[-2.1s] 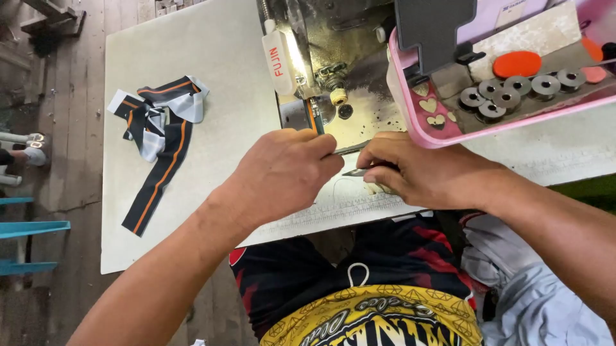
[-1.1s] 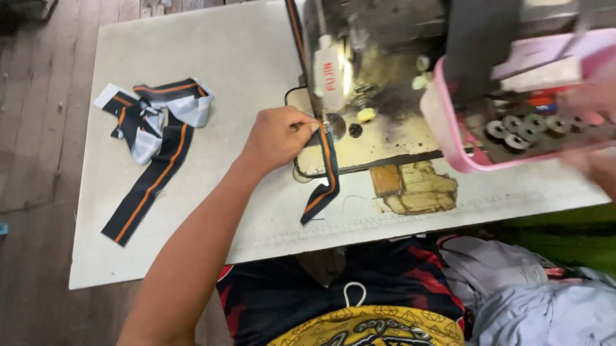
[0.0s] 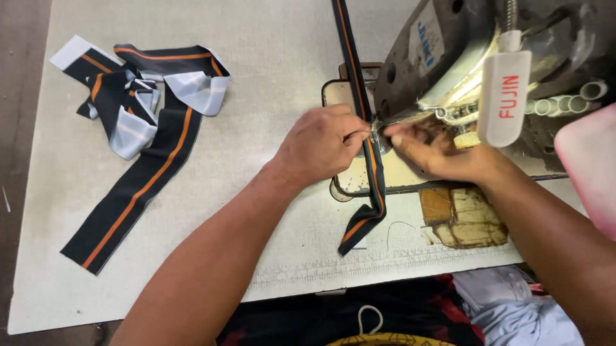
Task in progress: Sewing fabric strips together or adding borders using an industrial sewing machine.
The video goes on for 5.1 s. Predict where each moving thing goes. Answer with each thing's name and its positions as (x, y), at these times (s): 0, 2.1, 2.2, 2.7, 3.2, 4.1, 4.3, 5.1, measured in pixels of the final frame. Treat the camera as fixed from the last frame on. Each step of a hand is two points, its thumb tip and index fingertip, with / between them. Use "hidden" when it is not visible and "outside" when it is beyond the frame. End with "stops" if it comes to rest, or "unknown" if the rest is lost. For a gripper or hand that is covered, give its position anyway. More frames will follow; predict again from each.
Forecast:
folded black strip with orange stripe: (369, 144) (373, 163) (373, 163) (372, 164) (372, 165) (371, 166) (371, 167) (369, 154)
left hand: (362, 135)/(361, 142) (352, 135)/(352, 149) (354, 134)/(351, 149) (354, 133)/(353, 150) (350, 136)/(353, 151) (356, 135)/(350, 152) (350, 138)/(352, 152) (363, 145)/(372, 142)
right hand: (438, 131)/(426, 123) (408, 127)/(400, 125) (405, 137)/(390, 132) (410, 140)/(389, 134) (402, 138)/(391, 132) (409, 126)/(385, 131) (400, 145)/(384, 136) (402, 143)/(408, 130)

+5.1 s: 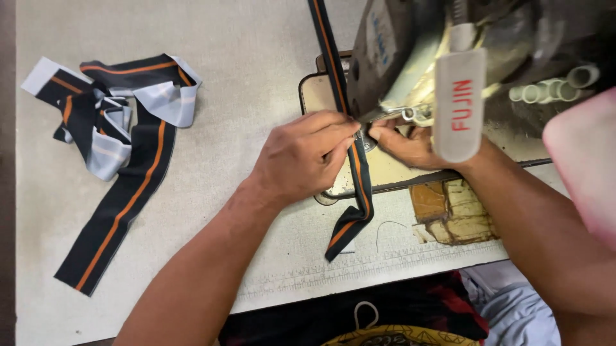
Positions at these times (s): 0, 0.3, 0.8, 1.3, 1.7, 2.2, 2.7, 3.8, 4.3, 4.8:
folded black strip with orange stripe: (355, 146) (357, 130) (365, 141) (360, 142) (358, 141) (357, 137) (367, 150) (379, 162) (374, 161) (374, 157)
left hand: (348, 137)/(358, 132) (336, 132)/(346, 132) (372, 154)/(361, 135) (367, 161)/(354, 143) (367, 161)/(355, 141) (366, 153)/(354, 133) (366, 215)/(370, 177) (375, 252)/(376, 230) (371, 223)/(372, 205) (379, 212)/(372, 186)
right hand: (398, 126)/(403, 112) (414, 147)/(415, 136) (403, 155)/(408, 145) (400, 145)/(396, 135) (385, 111)/(386, 103) (393, 98)/(392, 85) (410, 243)/(404, 234) (394, 237)/(395, 241) (403, 273)/(395, 259) (400, 295)/(391, 271)

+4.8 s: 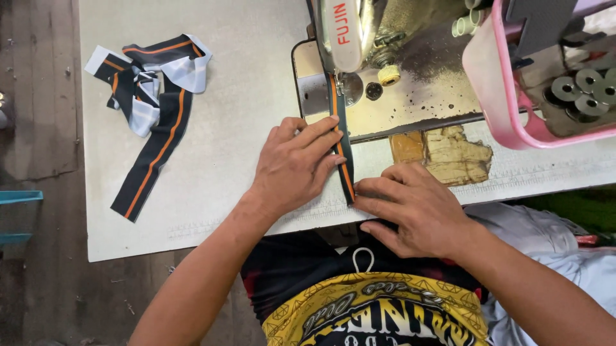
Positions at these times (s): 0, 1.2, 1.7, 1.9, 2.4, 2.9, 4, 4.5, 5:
folded black strip with orange stripe: (337, 108) (336, 105) (330, 89) (327, 79) (324, 65) (327, 74) (322, 73) (323, 67) (317, 56)
left hand: (342, 155)/(340, 135) (325, 139)/(336, 128) (337, 151)/(337, 132) (333, 136)/(335, 119) (325, 109)/(333, 98) (324, 127)/(330, 118) (331, 133)/(332, 118) (325, 117)/(332, 101) (324, 126)/(334, 118)
right hand: (360, 224)/(352, 204) (350, 214)/(347, 175) (352, 212)/(348, 170) (351, 201)/(350, 158) (354, 170)/(344, 130) (359, 179)/(352, 147) (358, 178)/(351, 147) (355, 164)/(350, 129) (359, 164)/(348, 129)

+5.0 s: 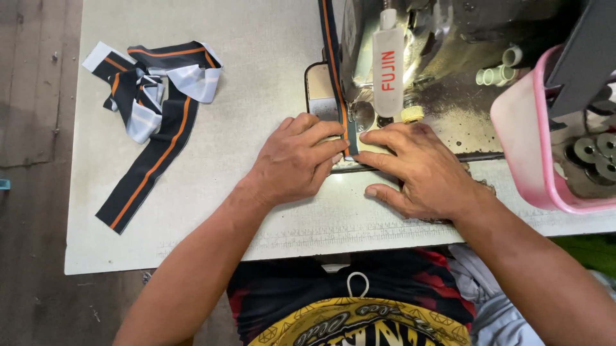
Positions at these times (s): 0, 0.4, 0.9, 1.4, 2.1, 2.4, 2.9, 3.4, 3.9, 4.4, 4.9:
folded black strip with orange stripe: (336, 82) (338, 77) (338, 73) (337, 75) (329, 64) (327, 57) (319, 59) stops
black orange-striped strip with pale backing: (180, 112) (180, 112) (180, 112) (180, 112) (180, 112) (180, 112) (180, 112) (189, 115) (266, 193) (313, 246) (320, 198)
left hand: (336, 152)/(347, 145) (342, 161)/(349, 150) (343, 165)/(347, 154) (344, 163)/(347, 154) (340, 156)/(346, 140) (340, 142)/(345, 127) (318, 141)/(323, 122) (201, 206)/(195, 208) (348, 327)/(349, 325) (266, 175)/(301, 158) (188, 102)/(201, 99)
right hand: (367, 192)/(359, 156) (369, 195)/(359, 160) (370, 196)/(360, 161) (375, 181)/(363, 153) (368, 175)/(359, 144) (365, 167)/(360, 129) (374, 171)/(365, 139) outside (346, 278)/(337, 277) outside (509, 270)/(500, 289)

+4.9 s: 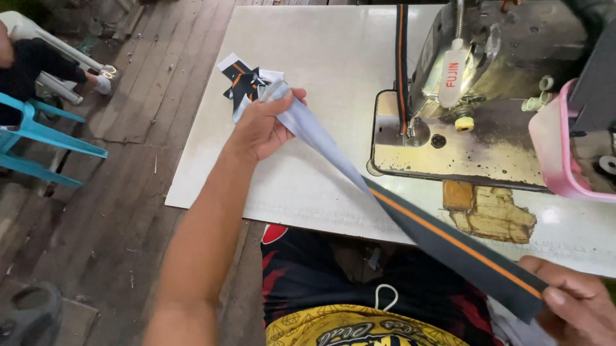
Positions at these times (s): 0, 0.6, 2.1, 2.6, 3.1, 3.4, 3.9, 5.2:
folded black strip with orange stripe: (401, 65) (401, 65) (412, 75) (409, 74) (407, 75) (407, 75) (405, 71) (406, 80)
black orange-striped strip with pale backing: (371, 192) (391, 300) (423, 213) (420, 215) (423, 215) (423, 214) (423, 214) (430, 219)
left hand: (293, 94)/(301, 95) (422, 285)/(442, 315) (396, 140)/(406, 132) (393, 138)/(403, 133) (388, 137)/(403, 132) (388, 137)/(403, 132) (389, 137)/(402, 131) (408, 203)/(398, 190)
right hand: (538, 280)/(528, 302) (433, 276)/(384, 238) (431, 209)/(420, 212) (426, 214)/(417, 215) (427, 209)/(417, 211) (425, 208)/(417, 211) (428, 209)/(417, 210) (458, 238)/(457, 240)

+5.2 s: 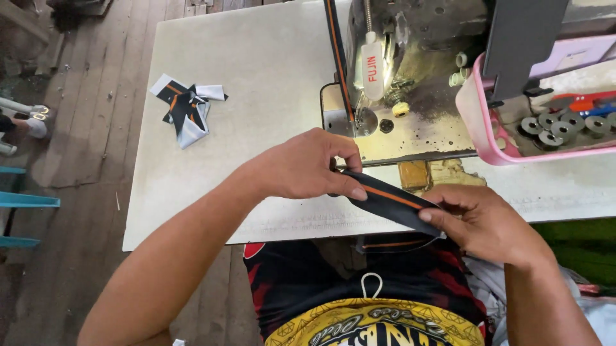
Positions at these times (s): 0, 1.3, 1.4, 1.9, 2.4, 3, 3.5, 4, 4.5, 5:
black orange-striped strip with pale backing: (393, 201) (367, 200) (368, 204) (367, 204) (366, 214) (367, 199) (366, 192) stops
left hand: (364, 194)/(353, 183) (342, 137)/(342, 139) (342, 137)/(341, 139) (340, 137)/(338, 141) (348, 140)/(347, 152) (349, 143)/(347, 154) (342, 131)/(351, 127) (353, 135)/(350, 139) (353, 135)/(349, 139) (357, 139)/(354, 135)
right hand: (421, 214)/(420, 216) (388, 255)/(388, 238) (387, 254)/(389, 242) (382, 257)/(385, 246) (376, 268)/(380, 266) (369, 176)/(360, 159) (377, 174)/(359, 155) (378, 173)/(361, 155) (377, 173)/(361, 150) (375, 171)/(361, 150)

